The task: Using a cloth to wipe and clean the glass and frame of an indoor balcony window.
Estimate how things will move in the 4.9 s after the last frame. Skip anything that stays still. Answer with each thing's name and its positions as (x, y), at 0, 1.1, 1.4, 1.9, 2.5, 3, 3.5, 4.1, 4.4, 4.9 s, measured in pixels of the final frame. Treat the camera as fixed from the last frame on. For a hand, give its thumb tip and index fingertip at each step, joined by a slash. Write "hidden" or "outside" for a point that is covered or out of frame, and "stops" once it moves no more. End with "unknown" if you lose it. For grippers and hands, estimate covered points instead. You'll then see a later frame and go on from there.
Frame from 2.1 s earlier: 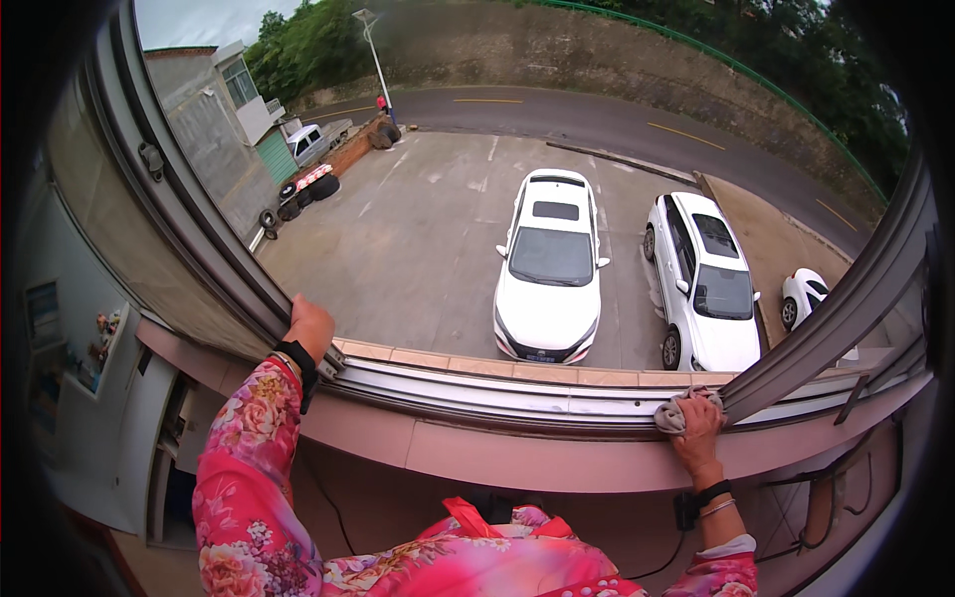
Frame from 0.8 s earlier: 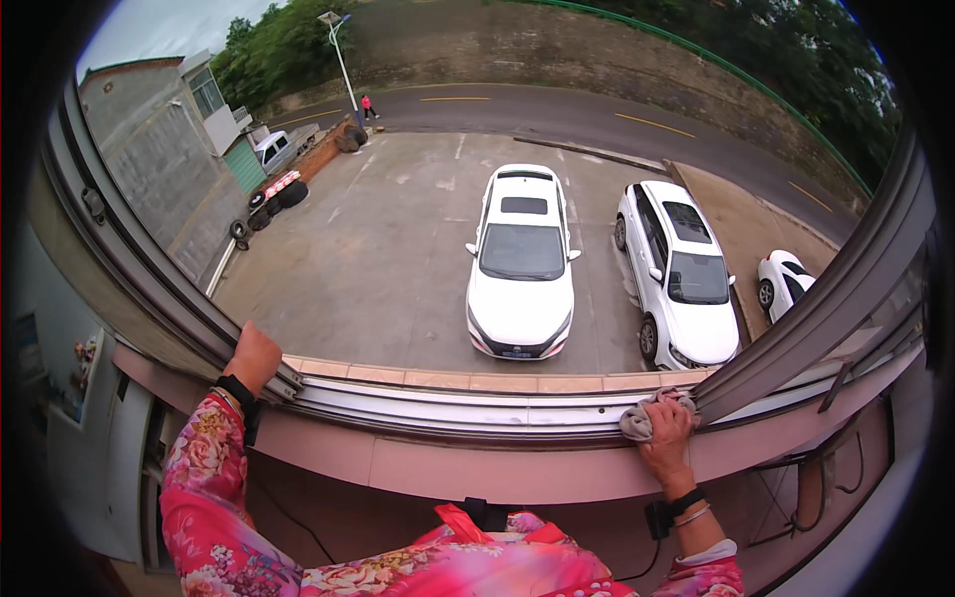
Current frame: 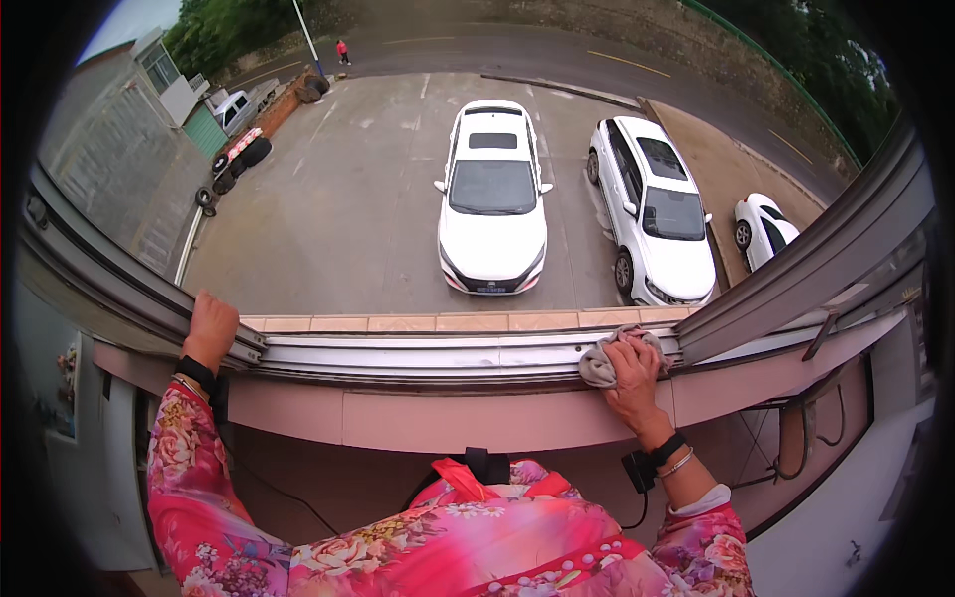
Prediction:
grey-pink cleaning cloth: (609, 358) (506, 338) (408, 336) (408, 356) (634, 326) (492, 336) (324, 328) (440, 328) (612, 318) (588, 323)
metal-framed sliding glass window sash: (101, 257) (150, 284) stops
left hand: (225, 317)/(225, 322) (320, 340)/(316, 332) (324, 336)/(320, 327) (302, 338)/(300, 326) (297, 344)/(298, 338) (309, 349)/(307, 334) (315, 335)/(298, 313) (301, 330)/(296, 317) (292, 331)/(291, 323) (292, 337)/(290, 327)
right hand: (607, 375)/(606, 344) (506, 338)/(499, 328) (410, 337)/(410, 321) (424, 372)/(408, 352) (640, 332)/(645, 322) (499, 339)/(507, 327) (330, 333)/(338, 321) (445, 340)/(452, 329) (617, 327)/(618, 313) (591, 334)/(590, 312)

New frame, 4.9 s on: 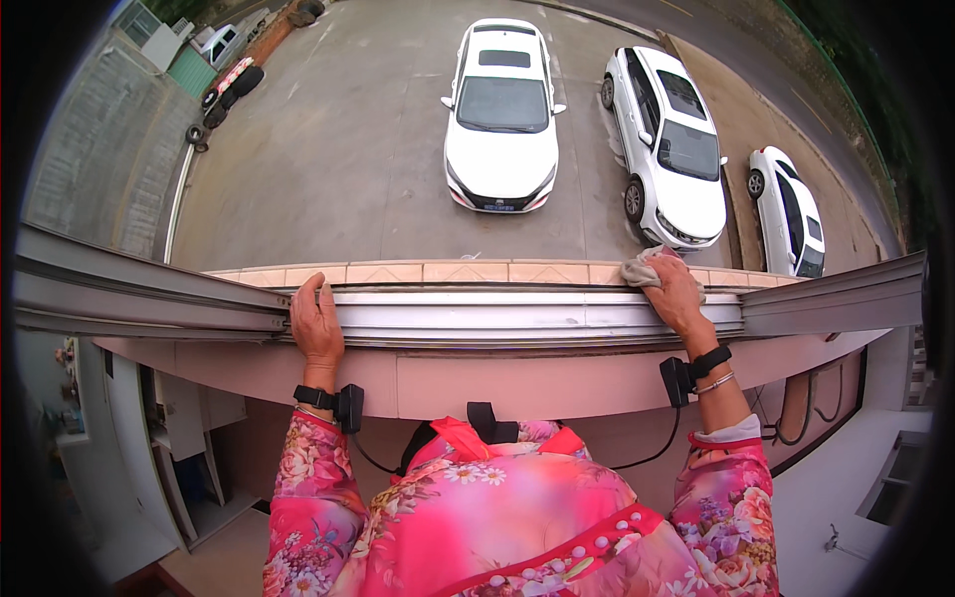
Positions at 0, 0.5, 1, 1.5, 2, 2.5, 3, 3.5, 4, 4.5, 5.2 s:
grey-pink cleaning cloth: (645, 269) (430, 259) (380, 259) (618, 279) (482, 276) (377, 275) (424, 270) (569, 252) (443, 280) (319, 285) (392, 272)
left hand: (324, 284)/(320, 271) (350, 289)/(342, 264) (350, 308)/(345, 286) (359, 290)/(353, 266) (357, 310)/(354, 287) (334, 363)/(335, 350) (366, 290)/(362, 267) (374, 289)/(362, 264) (378, 300)/(357, 262) (386, 319)/(366, 278) (358, 306)/(344, 269)
right hand: (647, 281)/(647, 258) (436, 264)/(420, 244) (383, 277)/(364, 257) (623, 302)/(613, 278) (486, 301)/(452, 281) (372, 299)/(343, 283) (425, 295)/(398, 281) (562, 269)/(559, 240) (459, 287)/(425, 271) (323, 291)/(300, 277) (401, 281)/(394, 272)

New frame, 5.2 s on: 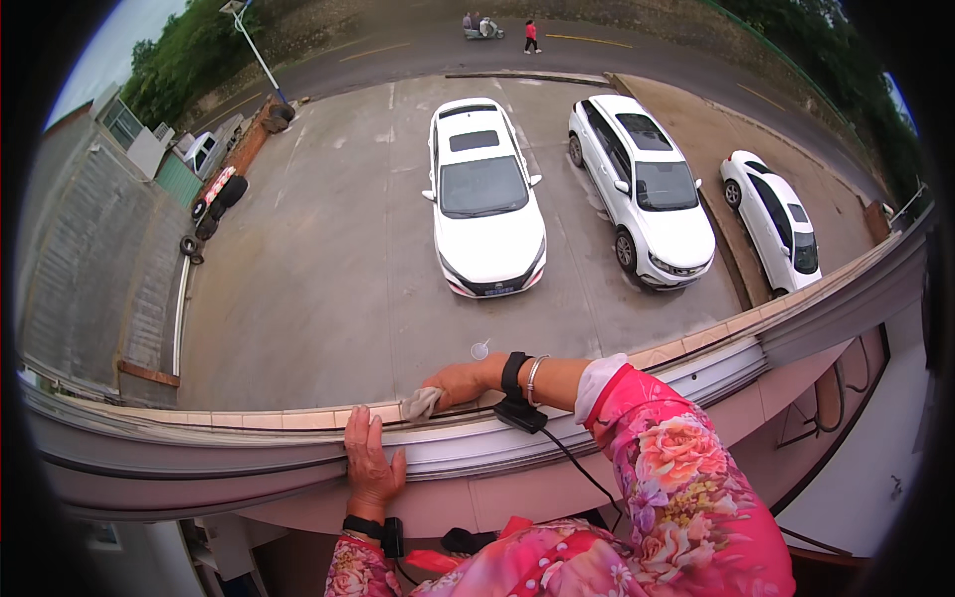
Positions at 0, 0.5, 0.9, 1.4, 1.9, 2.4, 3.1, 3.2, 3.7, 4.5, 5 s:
grey-pink cleaning cloth: (421, 403) (668, 326) (486, 377) (560, 357) (694, 304) (609, 324) (613, 310) (598, 359) (720, 325) (556, 401) (676, 368)
right hand: (433, 411)/(422, 402) (657, 333)/(661, 326) (489, 388)/(504, 382) (566, 366)/(565, 352) (692, 307)/(704, 309) (608, 310)/(597, 320) (604, 288)/(595, 306) (582, 352)/(591, 354) (712, 327)/(727, 321) (545, 403)/(540, 404) (666, 370)/(679, 359)

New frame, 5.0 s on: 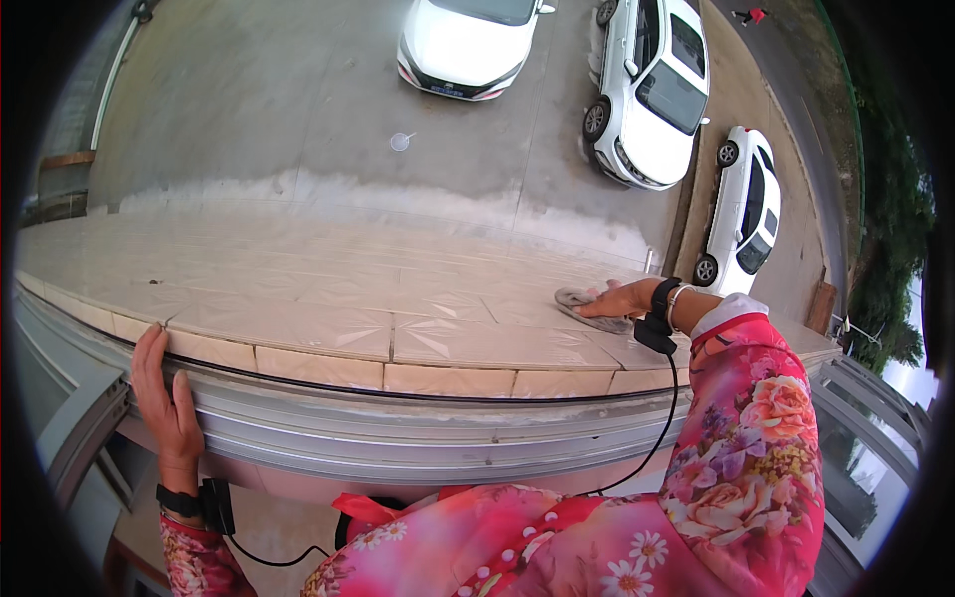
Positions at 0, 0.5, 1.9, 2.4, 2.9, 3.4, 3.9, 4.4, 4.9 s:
grey-pink cleaning cloth: (586, 307) (424, 277) (180, 284) (294, 278) (245, 272) (407, 266) (607, 303) (423, 266) (391, 282)
left hand: (173, 372)/(160, 328) (183, 381)/(153, 331) (205, 381)/(158, 329) (209, 384)/(159, 331) unknown
right hand: (576, 309)/(595, 295) (399, 278)/(424, 263) (148, 289)/(170, 296) (276, 288)/(297, 282) (213, 275)/(239, 274) (388, 268)/(414, 260) (591, 303)/(617, 307) (400, 272)/(422, 275) (374, 297)/(392, 284)

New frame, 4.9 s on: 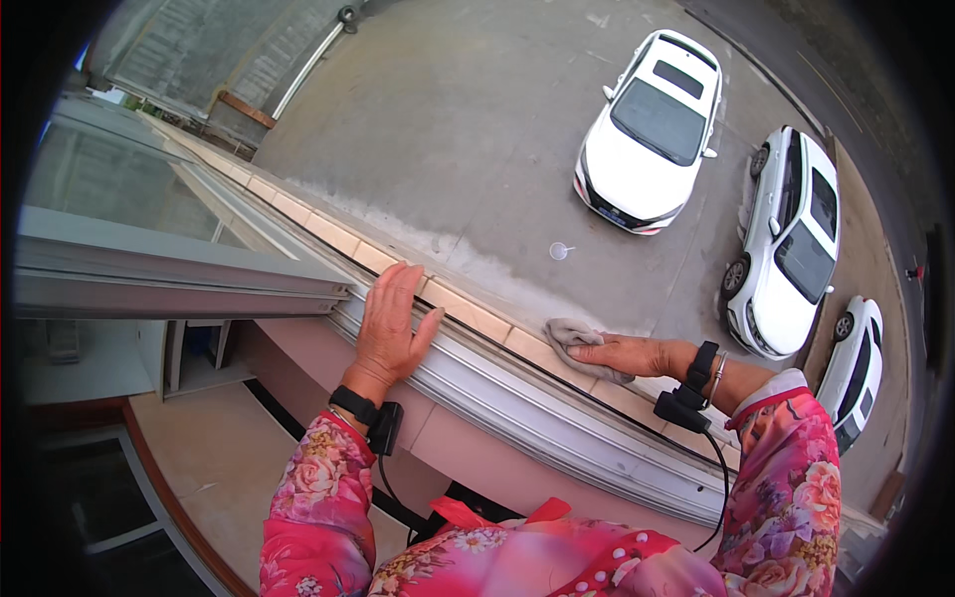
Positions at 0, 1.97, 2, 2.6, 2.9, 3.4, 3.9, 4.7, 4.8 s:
grey-pink cleaning cloth: (579, 346) (679, 508) (674, 498) (608, 461) (731, 499) (690, 482) (506, 402) (340, 295) (356, 302)
left hand: (437, 309)/(420, 262) (454, 230)/(450, 205) (456, 231)/(452, 205) (434, 231)/(428, 222) (414, 228)/(408, 222) (430, 239)/(422, 227) (397, 377)/(401, 361) (297, 342)/(295, 328) (302, 338)/(301, 322)
right hand: (570, 349)/(571, 351) (698, 515)/(721, 514) (691, 509)/(715, 507) (591, 471)/(611, 456) (722, 506)/(745, 497) (679, 486)/(702, 472) (498, 411)/(508, 386) (339, 313)/(332, 281) (349, 322)/(336, 294)

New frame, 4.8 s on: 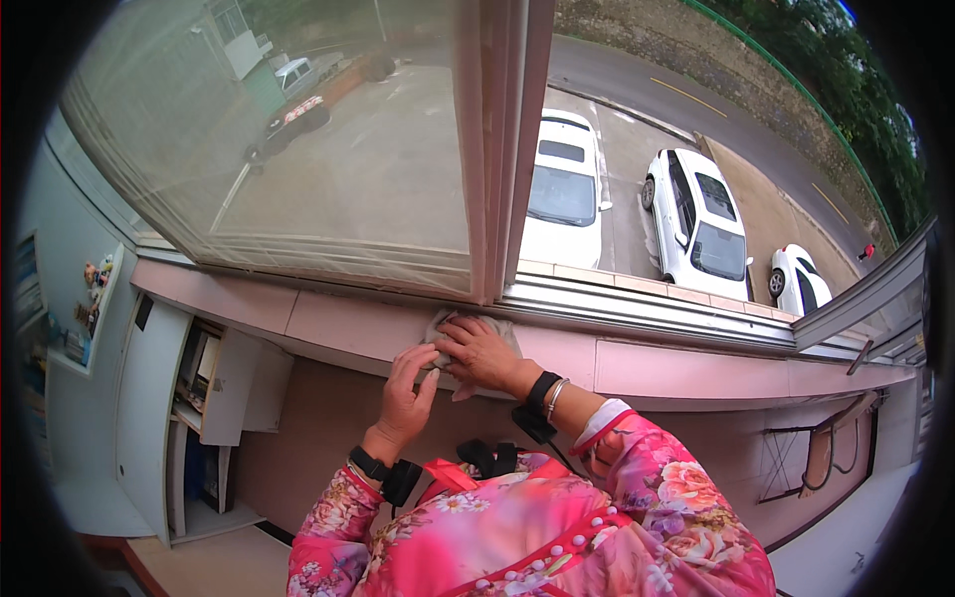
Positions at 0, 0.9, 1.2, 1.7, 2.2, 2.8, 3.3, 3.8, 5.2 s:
grey-pink cleaning cloth: (460, 340) (603, 361) (598, 356) (655, 364) (656, 368) (659, 367) (657, 364) stops
metal-framed sliding glass window sash: (358, 127) (449, 57) (408, 58) (351, 64) (356, 56) (431, 51) (510, 46) outside (796, 134)
left hand: (433, 371)/(435, 351) (534, 283)/(545, 256) (487, 231)/(481, 232) (468, 224)/(462, 228) (455, 221)/(454, 207) (549, 221)/(550, 217) (624, 230)/(596, 226) (610, 204)/(600, 191) (798, 271)/(789, 253)
right hand: (453, 364)/(437, 339) (604, 374)/(606, 349) (597, 371)/(600, 346) (652, 375)/(657, 353) (656, 380)/(662, 356) (661, 379)/(666, 354) (657, 376)/(664, 352) (656, 372)/(662, 351) (644, 369)/(652, 343)

